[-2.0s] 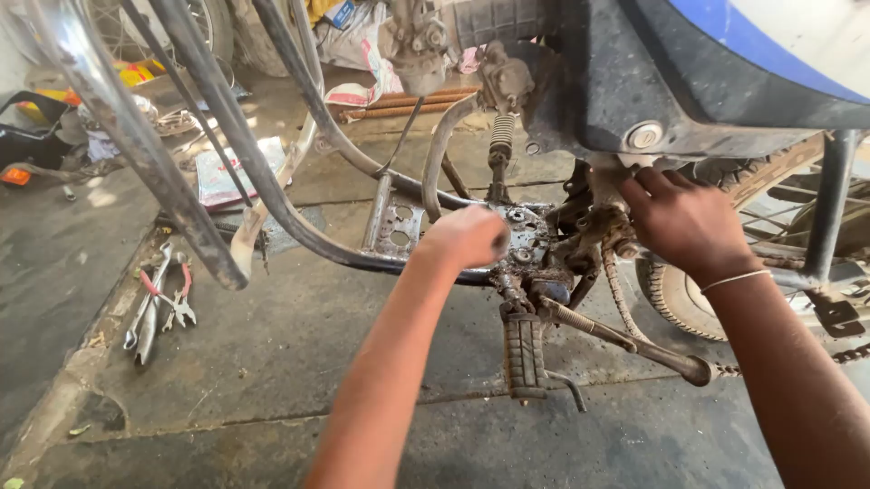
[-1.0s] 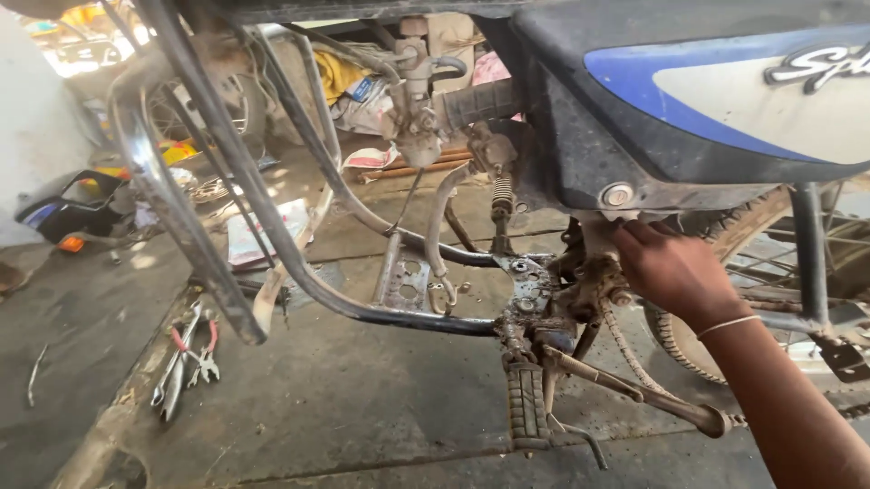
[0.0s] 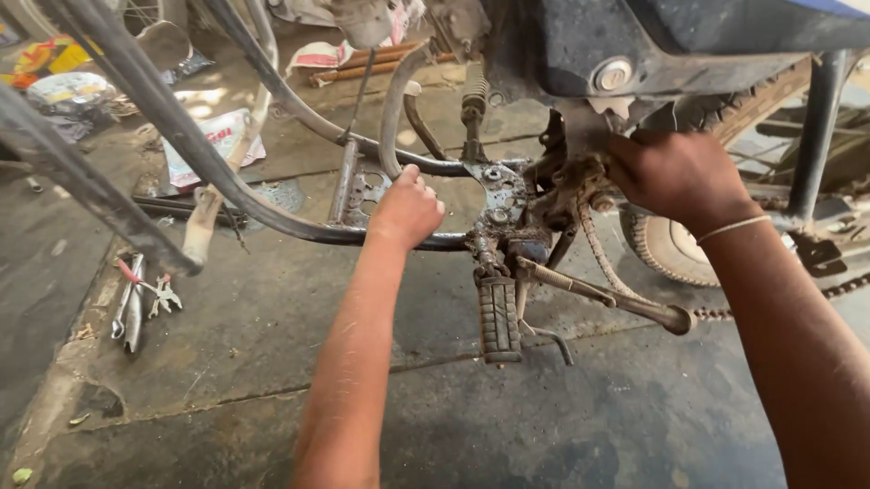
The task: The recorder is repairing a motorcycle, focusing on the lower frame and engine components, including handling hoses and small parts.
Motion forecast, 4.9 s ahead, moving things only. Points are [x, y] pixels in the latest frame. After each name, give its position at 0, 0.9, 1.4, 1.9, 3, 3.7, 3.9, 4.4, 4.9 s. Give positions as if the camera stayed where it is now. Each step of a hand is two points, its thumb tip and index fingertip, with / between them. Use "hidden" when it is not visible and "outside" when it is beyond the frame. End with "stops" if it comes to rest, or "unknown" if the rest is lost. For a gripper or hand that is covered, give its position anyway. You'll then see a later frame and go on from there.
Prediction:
left hand: [429, 208]/[422, 214] [401, 146]/[375, 126] [402, 172]/[406, 162] [390, 192]/[408, 169] [393, 148]/[391, 116] [389, 146]/[376, 112] [386, 144]/[372, 110] [387, 144]/[372, 108] [393, 149]/[383, 117]
right hand: [603, 164]/[595, 142] [608, 165]/[620, 158] [611, 166]/[617, 155] [608, 166]/[621, 159] [611, 167]/[627, 163] [606, 162]/[618, 159] [604, 163]/[618, 163] stops

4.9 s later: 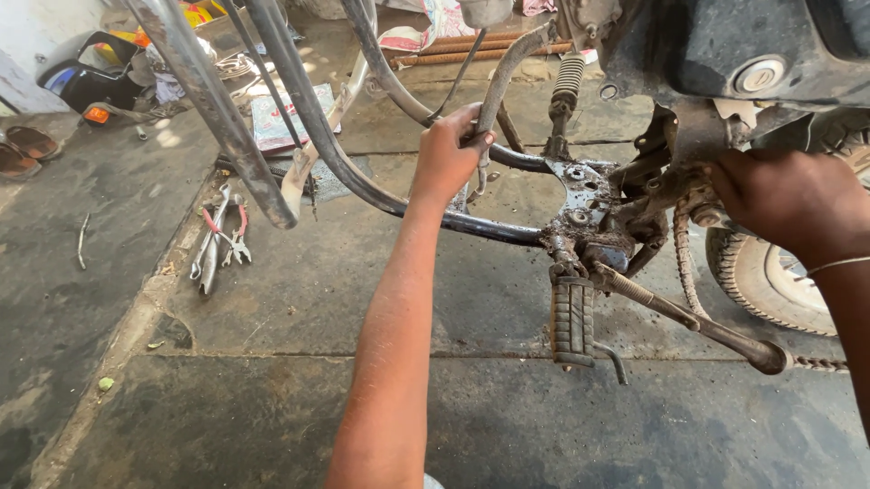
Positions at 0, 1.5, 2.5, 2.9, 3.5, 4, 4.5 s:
braided hose with flanged metal pipe: [488, 109] [482, 118] [474, 122] [456, 116] [479, 127] [479, 101] [458, 91]
left hand: [491, 135]/[486, 103] [483, 173]/[476, 165] [483, 167]/[474, 171] [471, 158]/[456, 162] [464, 174]/[461, 158] [445, 156]/[459, 143] [434, 146]/[435, 118]
right hand: [714, 175]/[736, 178] [718, 180]/[728, 174] [711, 177]/[727, 178] [672, 172]/[679, 173] [700, 175]/[700, 161] [526, 189]/[522, 159] [485, 161]/[475, 134]

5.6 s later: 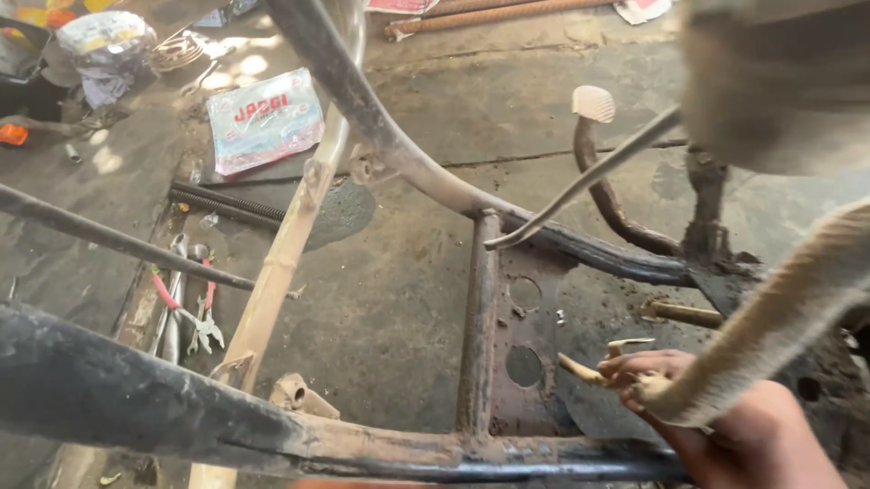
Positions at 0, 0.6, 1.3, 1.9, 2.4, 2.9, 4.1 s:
braided hose with flanged metal pipe: [741, 353] [828, 448] [722, 466] [661, 414] [623, 433] [654, 447] [748, 313]
right hand: [642, 414]/[623, 390] [685, 465]/[667, 435] outside [723, 458]/[756, 472] [644, 454]/[621, 420] [647, 454]/[656, 370] [670, 425]/[688, 384]

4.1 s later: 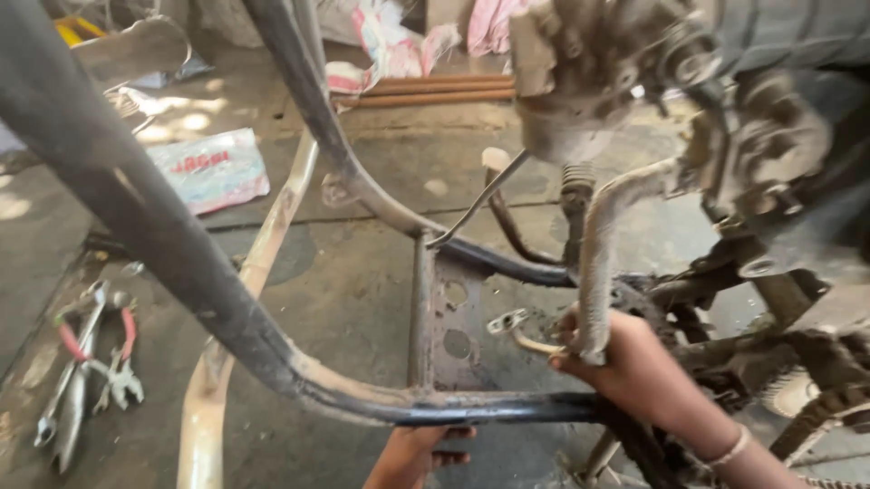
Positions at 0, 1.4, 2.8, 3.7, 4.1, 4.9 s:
braided hose with flanged metal pipe: [595, 278] [643, 307] [606, 294] [652, 317] [655, 325] [637, 296]
left hand: [451, 411]/[461, 406] [434, 315]/[450, 314] [425, 316]/[441, 311] [416, 320]/[431, 316] [397, 324]/[412, 316] [402, 333]/[418, 327]
right hand: [556, 365]/[566, 335] [545, 299]/[538, 275] [518, 300]/[532, 291] [512, 280]/[516, 277] [527, 290]/[528, 289] [522, 318]/[533, 314]

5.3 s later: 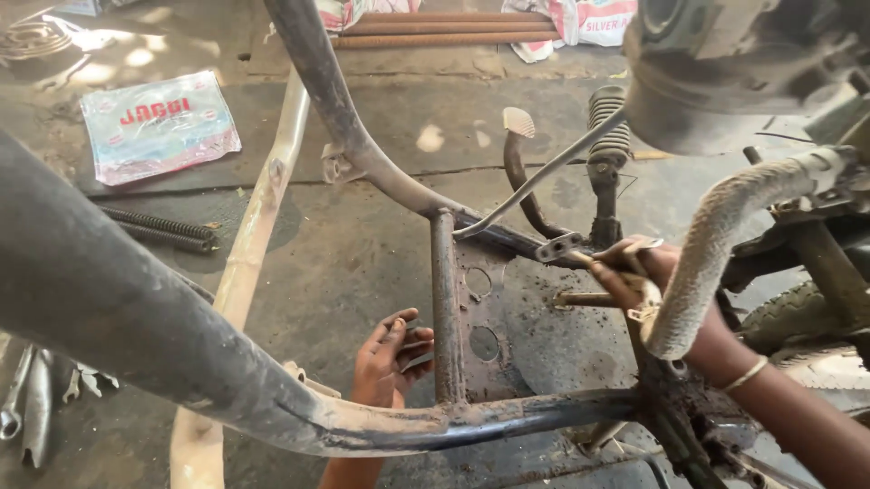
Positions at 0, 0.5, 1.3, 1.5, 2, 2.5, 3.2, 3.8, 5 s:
braided hose with flanged metal pipe: [693, 278] [691, 278] [655, 274] [658, 282] [650, 267] [648, 266] [644, 273] [652, 267] [648, 283]
left hand: [395, 322]/[413, 315] [392, 320]/[410, 313] [371, 339]/[384, 333] [366, 339]/[382, 335] [374, 337]/[391, 332] [379, 338]/[395, 336] [382, 335]/[400, 333] [383, 339]/[399, 336] [391, 350]/[408, 345]
right hand: [597, 270]/[599, 267] [529, 269]/[526, 265] [547, 305]/[549, 300] [547, 322]/[547, 312] [541, 318]/[538, 310] [525, 328]/[535, 312] [519, 332]/[525, 336] [569, 352]/[598, 338] [542, 367]/[553, 348]

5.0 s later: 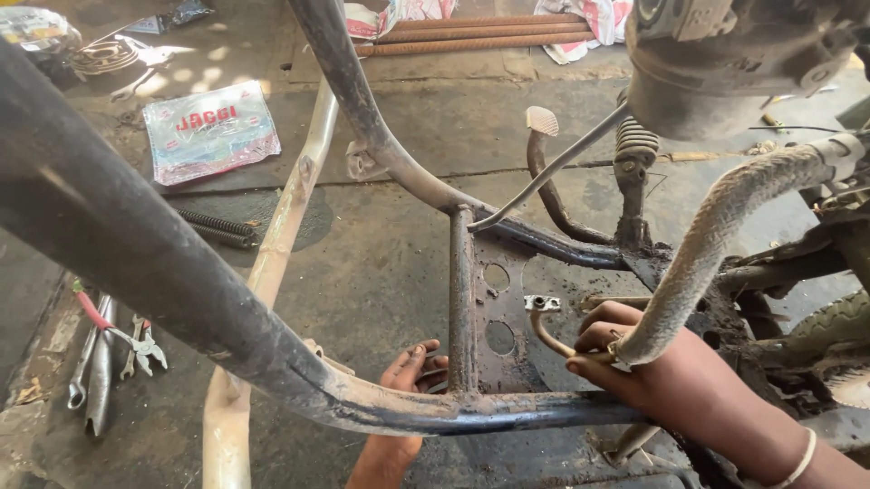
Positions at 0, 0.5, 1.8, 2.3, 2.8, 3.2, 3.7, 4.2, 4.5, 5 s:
braided hose with flanged metal pipe: [680, 285] [670, 274] [669, 269] [662, 269] [662, 274] [660, 275] [655, 274] [669, 265] [677, 259] [698, 290]
right hand: [566, 370]/[578, 351] [569, 355]/[587, 342] [533, 344]/[531, 319] [529, 342]/[528, 299] [534, 346]/[532, 312] [534, 349]/[529, 314] [532, 354]/[529, 322] [559, 346]/[557, 322] [593, 330]/[602, 312] [550, 331]/[555, 319]

